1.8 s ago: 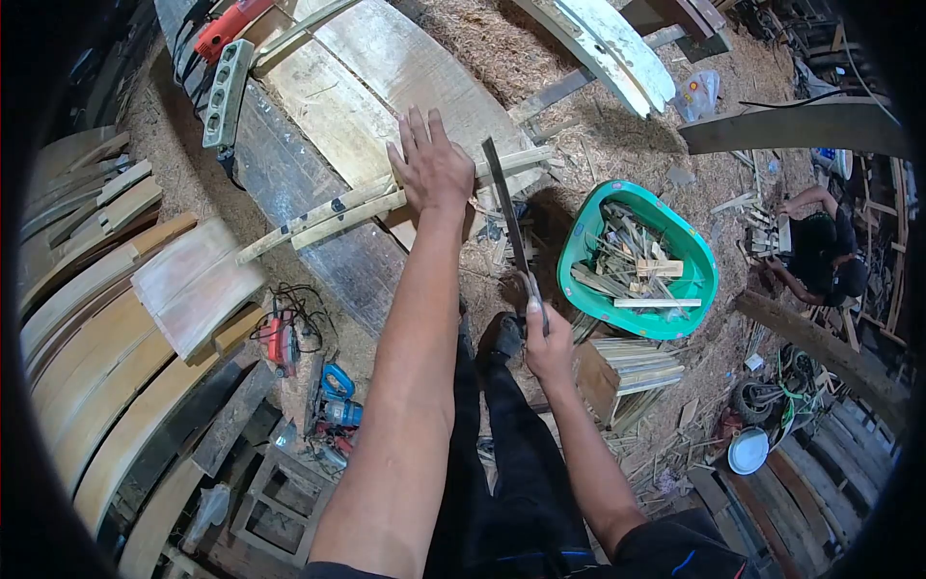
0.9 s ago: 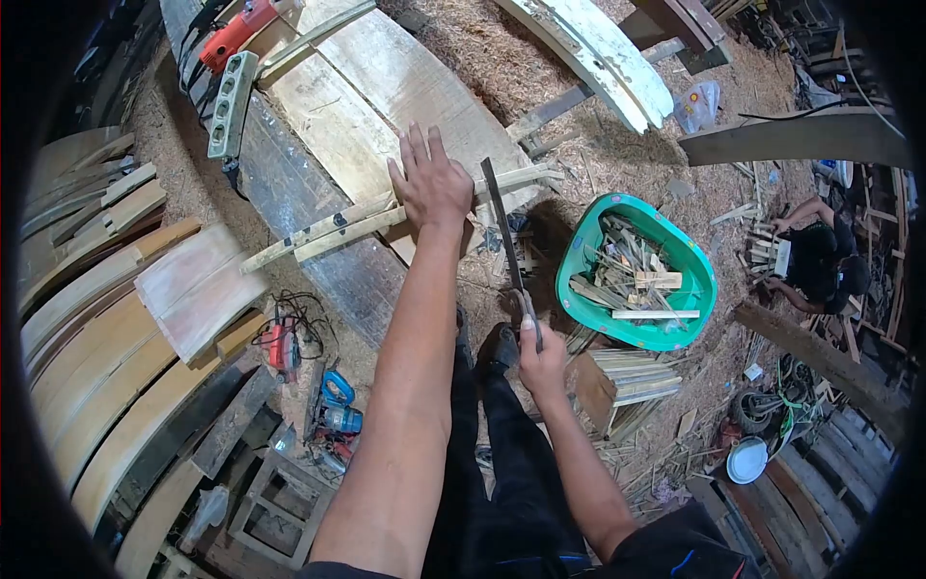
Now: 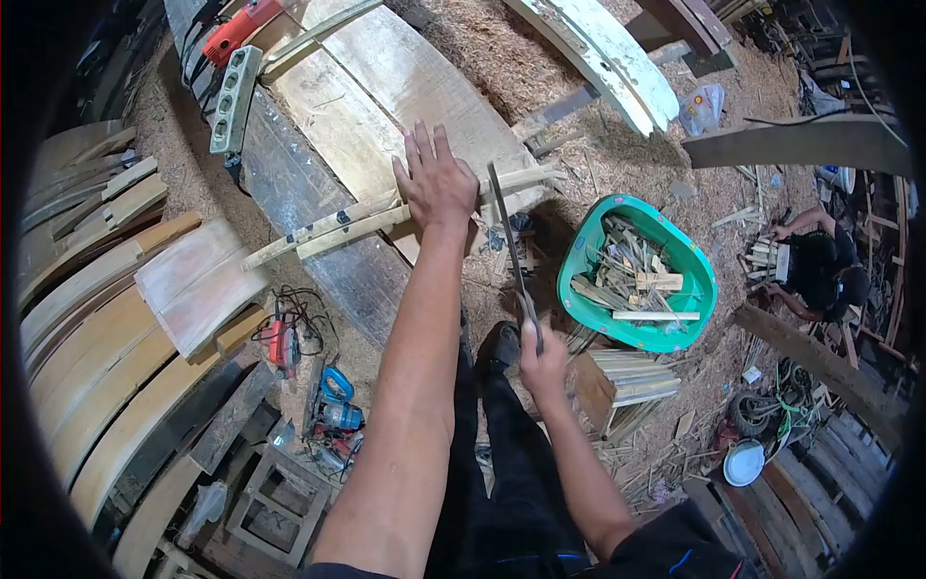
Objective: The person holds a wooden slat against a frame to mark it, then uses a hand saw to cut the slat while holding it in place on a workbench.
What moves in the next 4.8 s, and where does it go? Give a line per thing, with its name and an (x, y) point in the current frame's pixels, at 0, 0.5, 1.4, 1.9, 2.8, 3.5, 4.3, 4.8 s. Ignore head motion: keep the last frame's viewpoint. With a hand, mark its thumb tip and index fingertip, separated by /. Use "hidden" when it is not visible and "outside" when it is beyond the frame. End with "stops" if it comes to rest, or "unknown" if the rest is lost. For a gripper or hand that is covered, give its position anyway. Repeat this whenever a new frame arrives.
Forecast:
hand saw: (514, 261) (513, 259) (512, 256) (511, 255) (506, 217) (505, 238) (509, 250) (506, 239)
left hand: (451, 159)/(436, 125) (449, 157)/(433, 123) (451, 158)/(435, 125) (450, 156)/(435, 122) (441, 141)/(431, 119) (447, 155)/(422, 129) stops
right hand: (525, 321)/(525, 338) (523, 321)/(526, 338) (522, 313)/(522, 332) (522, 312)/(522, 330) (523, 272)/(522, 296) (516, 301)/(517, 317) (521, 313)/(518, 337) (516, 299)/(517, 325)

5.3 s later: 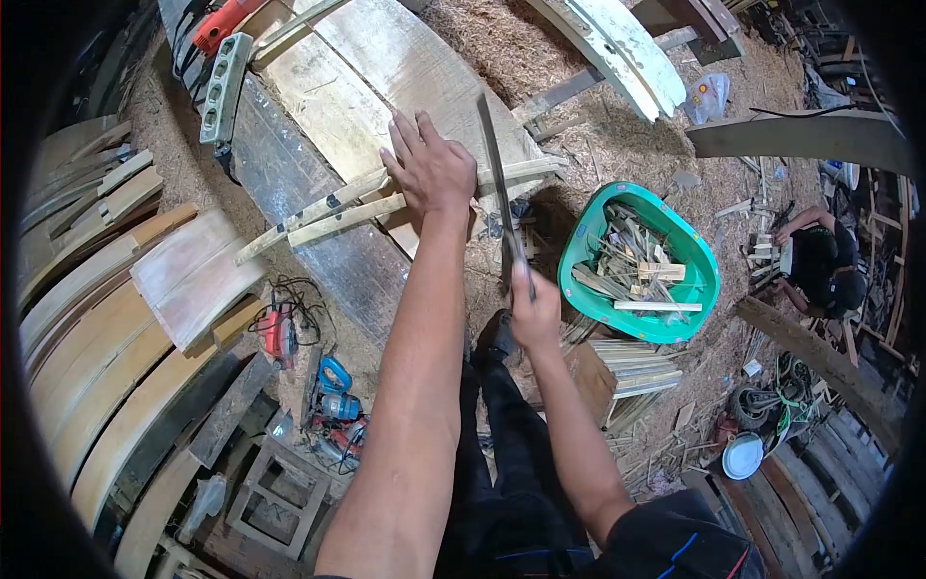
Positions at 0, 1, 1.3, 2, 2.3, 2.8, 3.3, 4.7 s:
hand saw: (503, 206) (502, 203) (509, 241) (501, 201) (508, 222) (503, 211) (501, 191) (500, 189)
right hand: (516, 268)/(515, 297) (514, 273)/(513, 299) (519, 307)/(518, 333) (517, 264)/(516, 292) (519, 290)/(519, 319) (512, 273)/(513, 299) (512, 254)/(512, 283) (513, 250)/(514, 278)

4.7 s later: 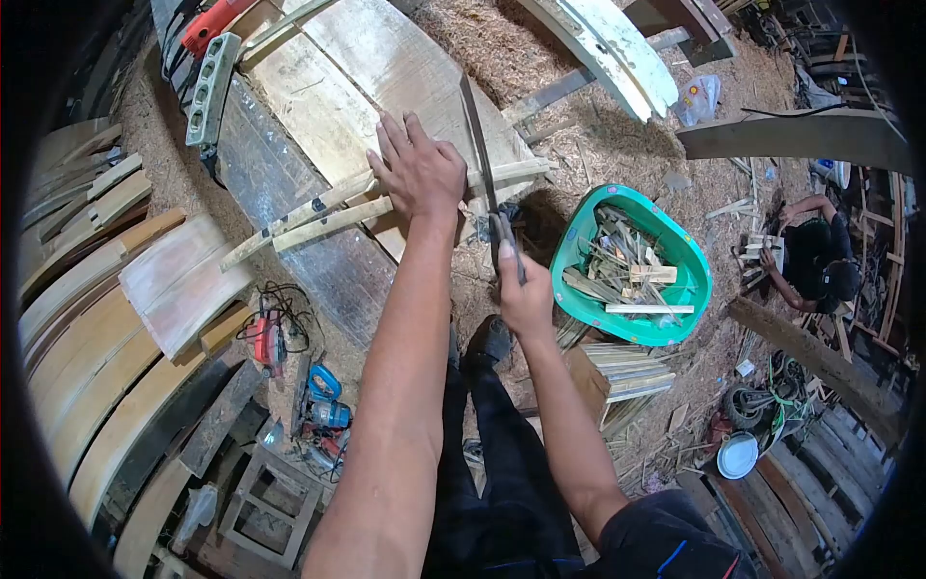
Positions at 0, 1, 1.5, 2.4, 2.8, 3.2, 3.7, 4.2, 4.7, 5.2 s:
hand saw: (489, 191) (491, 194) (492, 202) (489, 189) (488, 181) (492, 205) (487, 260) (514, 256) (548, 223) (517, 209)
long pale wooden slat: (385, 206) (385, 204) (385, 203) (384, 204) (384, 203) (383, 203) (383, 203) (389, 202) (416, 156) (415, 156)
right hand: (503, 254)/(504, 283) (505, 256)/(505, 286) (508, 262)/(507, 287) (506, 248)/(509, 278) (506, 243)/(508, 273) (508, 268)/(510, 297) (496, 328)/(500, 344) (524, 340)/(534, 349) (543, 304)/(543, 323) (509, 283)/(507, 303)

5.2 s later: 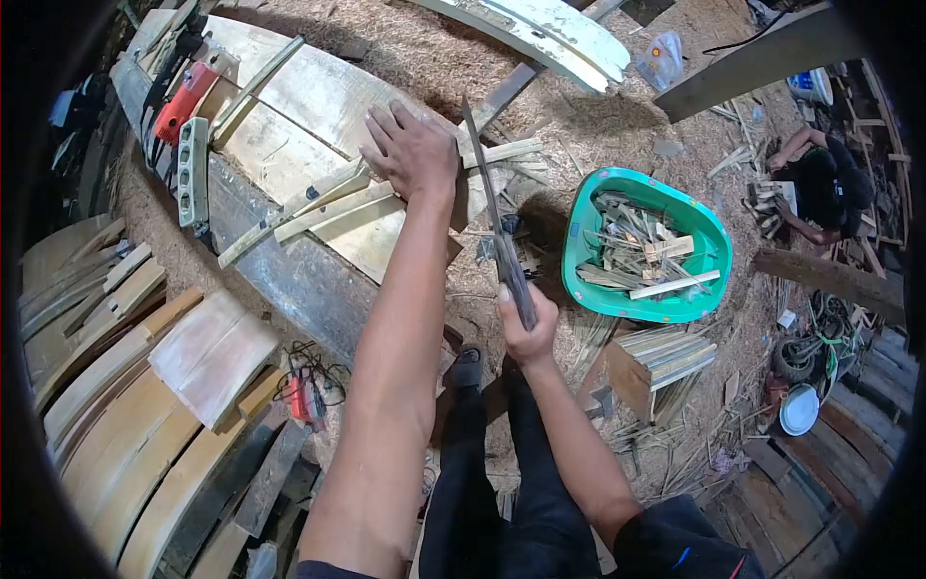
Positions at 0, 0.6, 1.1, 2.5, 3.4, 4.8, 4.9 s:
hand saw: (493, 214) (500, 226) (498, 209) (498, 213) (503, 213) (506, 233) (491, 187)
right hand: (503, 290)/(507, 311) (511, 309)/(513, 320) (510, 287)/(515, 306) (511, 293)/(514, 308) (516, 295)/(519, 311) (519, 316)/(523, 331) (506, 264)/(513, 283)

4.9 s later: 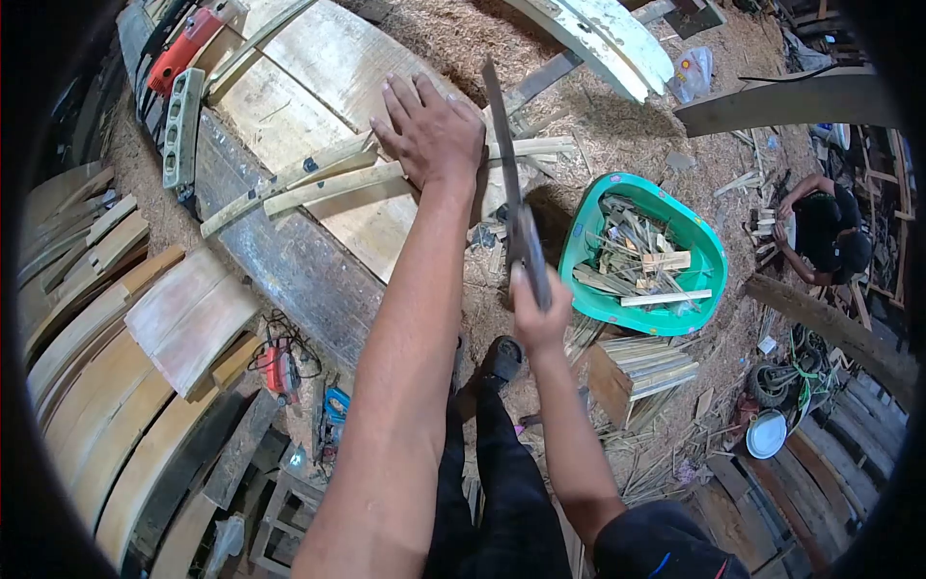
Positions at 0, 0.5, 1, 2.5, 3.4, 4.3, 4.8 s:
hand saw: (512, 185) (511, 176) (512, 172) (522, 235) (521, 234) (525, 242) (527, 251)
right hand: (518, 272)/(521, 292) (516, 262)/(520, 282) (522, 255)/(523, 276) (528, 320)/(529, 335) (529, 323)/(531, 338) (531, 324)/(530, 334) (531, 330)/(535, 342)

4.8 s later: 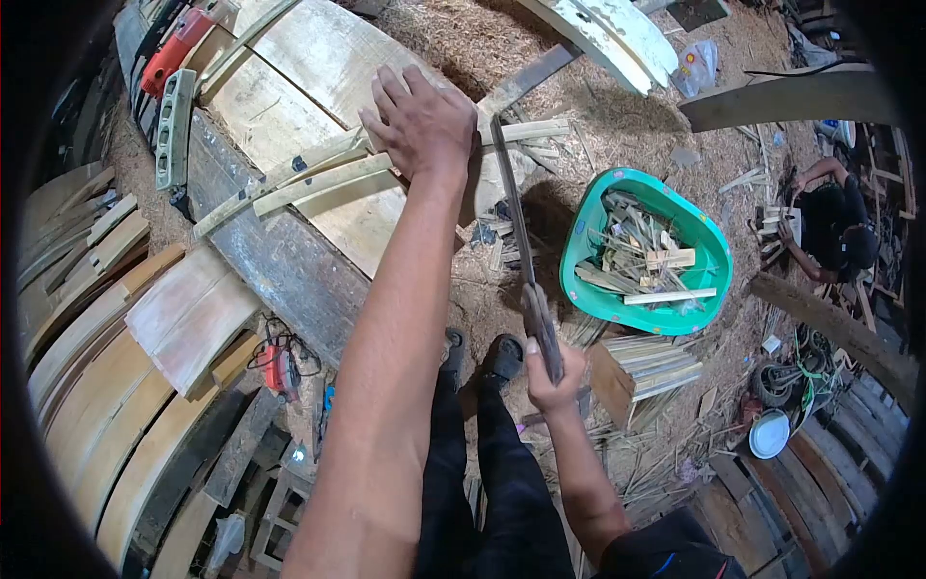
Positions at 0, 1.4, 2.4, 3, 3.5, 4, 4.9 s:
hand saw: (524, 250) (523, 243) (520, 220) (508, 188) (509, 194) (515, 179) (513, 189)
long pale wooden slat: (385, 161) (386, 160) (385, 161) (385, 161) (386, 159) (383, 141) (381, 136)
left hand: (437, 86)/(403, 65) (437, 86)/(400, 64) (438, 88)/(405, 69) (440, 91)/(404, 71) (440, 81)/(404, 60) (440, 65)/(392, 41) (439, 66)/(389, 42)
right hand: (528, 334)/(532, 346) (527, 334)/(528, 344) (524, 308)/(525, 317) (514, 277)/(515, 293) (514, 288)/(519, 303) (523, 272)/(528, 289) (519, 296)/(519, 311)

